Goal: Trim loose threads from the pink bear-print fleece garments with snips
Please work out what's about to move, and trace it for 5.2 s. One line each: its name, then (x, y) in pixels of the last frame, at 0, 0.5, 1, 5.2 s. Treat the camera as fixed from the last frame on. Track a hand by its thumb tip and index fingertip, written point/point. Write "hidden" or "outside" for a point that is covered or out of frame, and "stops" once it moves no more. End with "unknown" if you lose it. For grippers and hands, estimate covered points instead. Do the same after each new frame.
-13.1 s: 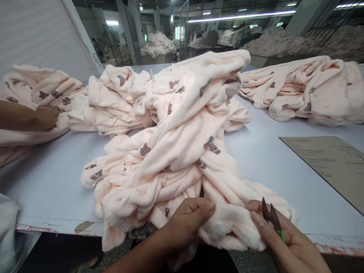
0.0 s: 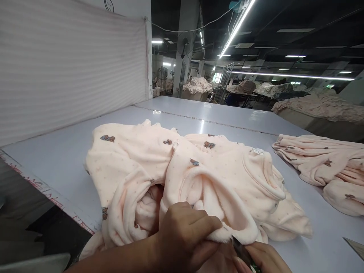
bundle of pink bear-print fleece garments: (182, 186) (181, 186) (176, 179) (177, 191)
left hand: (219, 237)/(221, 233) (210, 241)/(216, 245) (221, 248)/(218, 240) (164, 249)/(166, 229)

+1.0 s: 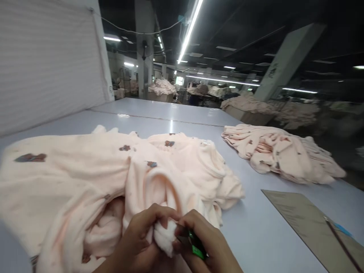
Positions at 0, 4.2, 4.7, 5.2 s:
green-handled thread snips: (196, 245) hidden hidden (201, 177)
bundle of pink bear-print fleece garments: (128, 186) (128, 198) (120, 201) (113, 203)
left hand: (170, 238)/(168, 232) (108, 270)/(114, 245) unknown

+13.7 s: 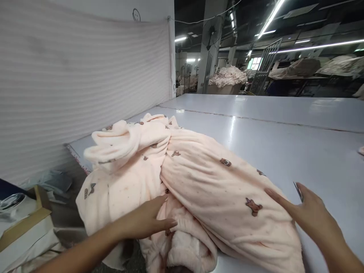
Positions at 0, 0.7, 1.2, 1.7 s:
green-handled thread snips: (299, 193) (344, 227) outside outside
bundle of pink bear-print fleece garments: (179, 190) (185, 191) (189, 192) (180, 188)

